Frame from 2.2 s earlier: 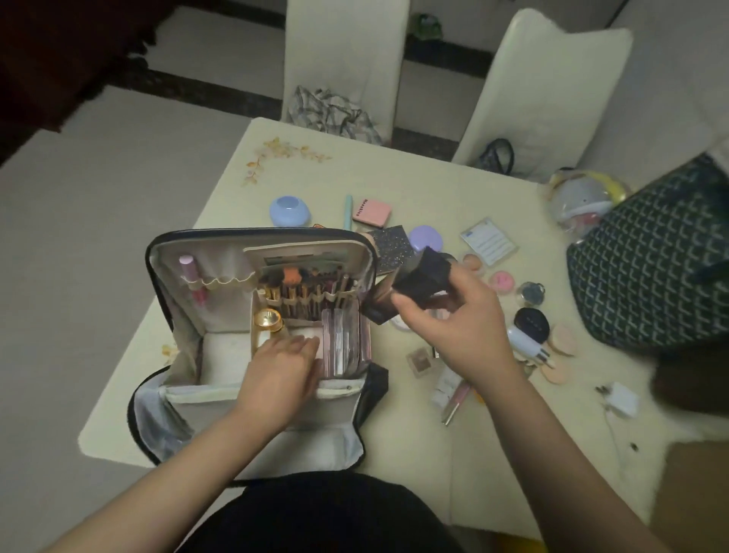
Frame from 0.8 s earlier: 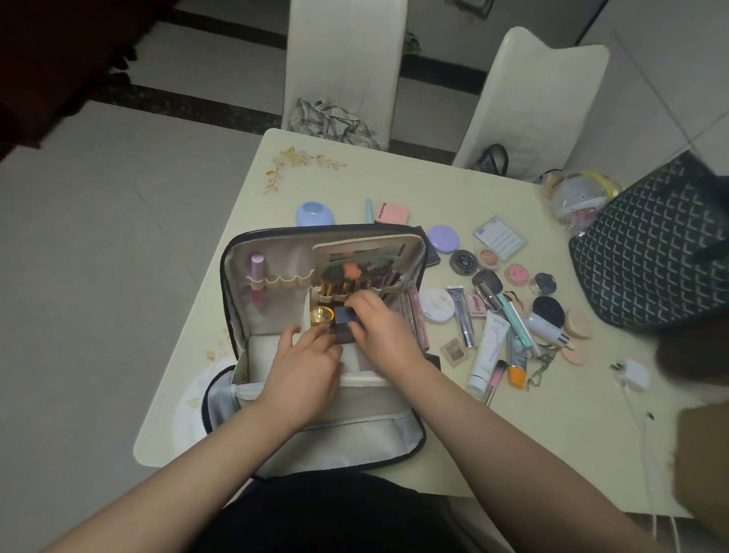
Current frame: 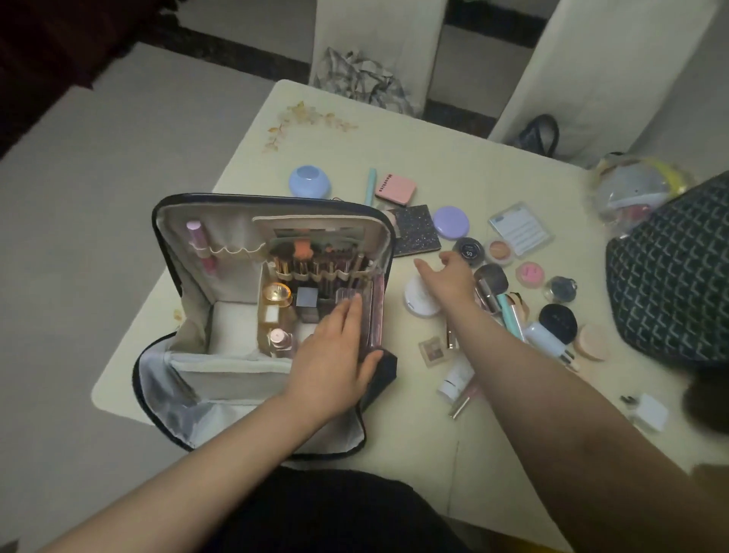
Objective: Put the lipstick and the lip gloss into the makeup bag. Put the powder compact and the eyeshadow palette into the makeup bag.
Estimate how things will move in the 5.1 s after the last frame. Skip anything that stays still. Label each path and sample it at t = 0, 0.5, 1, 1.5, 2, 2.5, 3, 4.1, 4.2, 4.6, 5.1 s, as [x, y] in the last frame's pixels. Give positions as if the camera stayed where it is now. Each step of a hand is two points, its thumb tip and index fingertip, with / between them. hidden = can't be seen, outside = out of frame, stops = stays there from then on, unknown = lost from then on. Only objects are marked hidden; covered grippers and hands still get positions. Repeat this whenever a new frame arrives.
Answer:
black glitter eyeshadow palette: [415, 230] [412, 226] [422, 237] [447, 248] [209, 275] [216, 297] stops
white round powder compact: [420, 296] [420, 296] [420, 296] [420, 296] [420, 296] [420, 296] [420, 296] [430, 285] [442, 289] [220, 301] [225, 313]
left hand: [383, 345]/[359, 285] [391, 340]/[356, 278] [388, 343]/[356, 279] [336, 351]/[337, 318] [192, 355]/[184, 354] [197, 345]/[196, 339] [240, 336]/[243, 295] [300, 335]/[254, 288] [301, 336]/[255, 294] [251, 360]/[231, 333] [251, 364]/[247, 333]
right hand: [417, 258]/[438, 255] [387, 249]/[434, 234] [430, 243]/[429, 247] [472, 268]/[488, 256] [228, 272]/[229, 250] [246, 325]/[240, 309] [316, 282]/[314, 277] [416, 295]/[426, 262] [438, 292]/[431, 260] [225, 310]/[220, 283] [248, 347]/[245, 331]

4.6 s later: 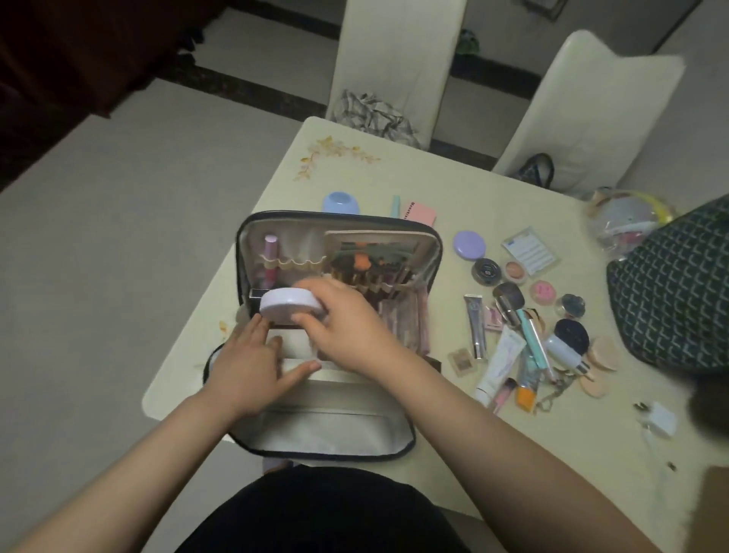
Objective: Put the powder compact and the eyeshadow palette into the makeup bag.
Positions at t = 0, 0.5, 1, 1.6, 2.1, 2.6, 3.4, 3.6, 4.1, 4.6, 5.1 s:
white round powder compact: [292, 304] [275, 321] [279, 322] [283, 323] stops
clear square case with white label: [531, 252] [531, 252] [531, 252] [531, 252] [531, 252] [521, 245] [540, 242] [518, 277] [400, 319] [370, 342] [372, 328]
left hand: [318, 358]/[281, 340] [306, 367]/[293, 340] [310, 364]/[301, 336] [338, 339]/[322, 300] [435, 354]/[433, 323] [432, 337]/[421, 308] [435, 367]/[437, 332] [438, 366]/[424, 321] [400, 377]/[364, 379] [372, 370]/[364, 336] [373, 377]/[367, 341]
right hand: [298, 311]/[292, 288] [295, 353]/[295, 337] [302, 337]/[297, 328] [486, 313]/[479, 306] [514, 267]/[513, 264] [507, 258]/[534, 243] [561, 234]/[562, 219] [549, 258]/[542, 239] [404, 294]/[403, 272] [371, 311]/[372, 286] [368, 333]/[376, 294]

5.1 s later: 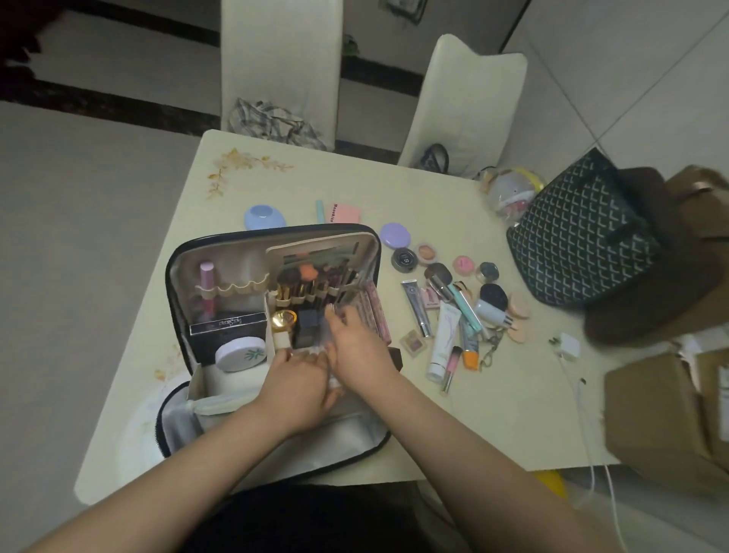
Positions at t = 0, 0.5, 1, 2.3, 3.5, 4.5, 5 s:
open black makeup bag with beige lining: [277, 351] [277, 351] [277, 351] [277, 351] [277, 351] [296, 342] [301, 340]
white round powder compact: [240, 353] [240, 353] [240, 353] [253, 349] [232, 347] [266, 326] [266, 326]
purple round compact: [395, 236] [395, 236] [398, 234] [325, 318] [245, 364] [255, 366] hidden
left hand: [346, 380]/[329, 347] [390, 345]/[368, 292] [393, 334]/[377, 279] [288, 376]/[260, 356] [237, 376]/[243, 365] [276, 389]/[276, 354] [245, 356]/[268, 344]
right hand: [330, 338]/[328, 300] [417, 279]/[413, 279] [398, 248]/[408, 235] [314, 317]/[304, 288] [256, 348]/[245, 344] [362, 322]/[366, 289] [364, 358]/[389, 331]

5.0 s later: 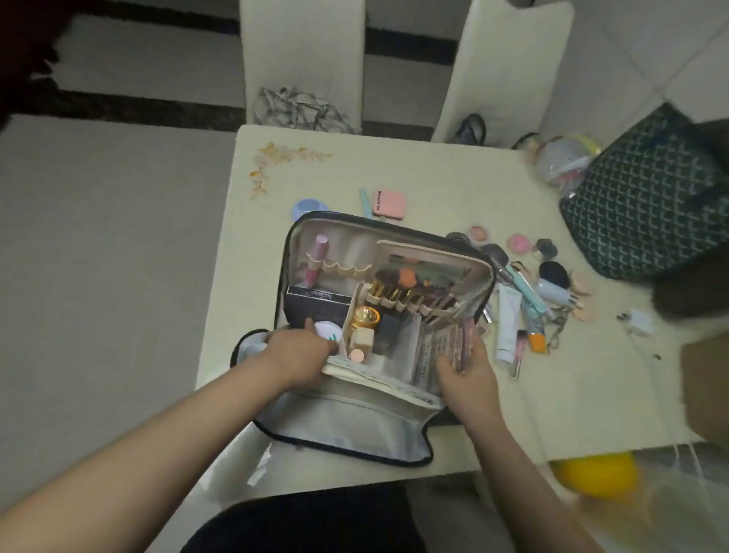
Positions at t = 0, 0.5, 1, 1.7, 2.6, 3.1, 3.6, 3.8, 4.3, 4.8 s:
open black makeup bag with beige lining: [370, 339] [382, 357] [385, 355] [356, 345] [350, 347] stops
white round powder compact: [328, 332] [328, 332] [328, 332] [330, 303] [329, 304] [329, 305] [328, 308] [328, 306] hidden hidden
purple round compact: hidden hidden hidden [330, 317] [323, 286] [317, 297] [317, 298] [317, 296] hidden hidden
orange-brown square compact: hidden [350, 237] [350, 237] [350, 237] [350, 237] [350, 237] [354, 244] [357, 209] [342, 291] [339, 286]
left hand: [315, 357]/[334, 343] [319, 341]/[342, 336] [335, 318]/[362, 323] [286, 341]/[335, 331] [294, 288]/[328, 288] [356, 243]/[360, 234] [364, 243]/[375, 234] [361, 211]/[367, 206] [338, 286]/[354, 293] [336, 315]/[344, 331]
right hand: [438, 355]/[460, 325] [435, 412]/[470, 399] [399, 426]/[445, 437] [331, 309]/[343, 301] [344, 310]/[362, 310] [326, 302]/[327, 304] [325, 308]/[325, 306] [326, 307]/[327, 307] [314, 266]/[319, 292] [306, 282]/[309, 310]

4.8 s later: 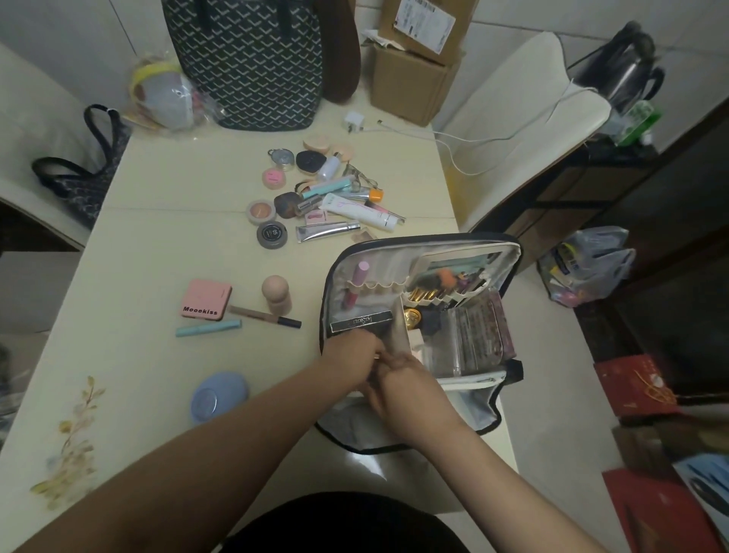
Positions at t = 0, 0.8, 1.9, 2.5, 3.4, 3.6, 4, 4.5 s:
blue round compact: [219, 396] [237, 391] [372, 333] [364, 337] [353, 342] [353, 342] [353, 342] [363, 343]
pink square compact: [205, 299] [205, 299] [205, 299] [205, 299] [214, 291] [220, 300] [235, 276] [365, 325]
left hand: [372, 359]/[384, 352] [242, 386]/[246, 360] [366, 337]/[365, 318] [372, 337]/[373, 326] [229, 303]/[204, 299] [226, 305]/[192, 282] [238, 271]/[235, 264] [367, 326]/[368, 319]
right hand: [364, 386]/[375, 386] [351, 385]/[352, 360] [345, 382]/[357, 357] [357, 376]/[372, 327] [344, 359]/[356, 332] [347, 359]/[358, 333] [348, 359]/[358, 333] [341, 364]/[365, 332]

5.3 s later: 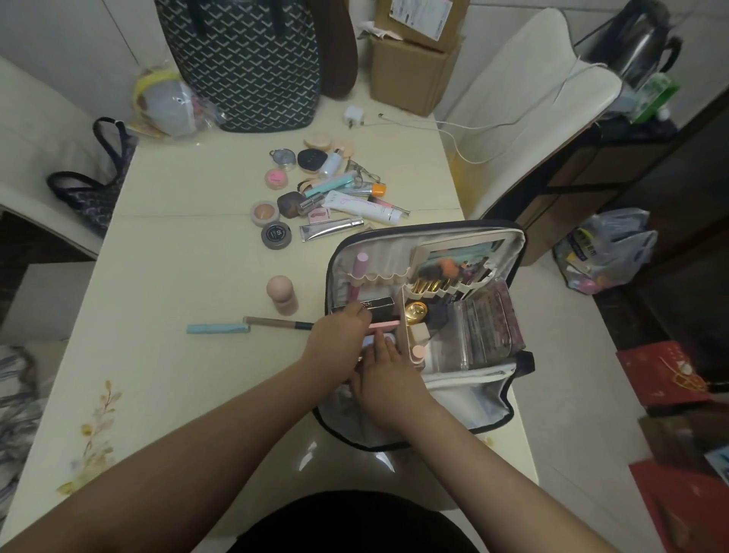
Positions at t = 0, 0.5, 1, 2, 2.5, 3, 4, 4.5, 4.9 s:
slim peach lip gloss tube: [283, 385] [283, 385] [283, 385] [290, 379] [299, 342] [294, 335] [293, 375] stops
beige bottle with ball cap: [281, 294] [281, 294] [281, 294] [281, 294] [281, 294] [281, 294] [285, 291] [369, 341] [473, 321]
left hand: [367, 328]/[368, 315] [361, 321]/[359, 316] [362, 353]/[360, 319] [284, 387]/[280, 377] [292, 347]/[292, 343] [294, 340]/[289, 329] [288, 299]/[285, 274] [379, 353]/[377, 305] [427, 369]/[431, 354]
right hand: [350, 364]/[369, 337] [353, 363]/[367, 333] [364, 360]/[372, 322] [329, 372]/[357, 337] [332, 374]/[357, 338] [321, 375]/[355, 340] [324, 369]/[354, 338] [340, 354]/[364, 306] [448, 320]/[471, 309]

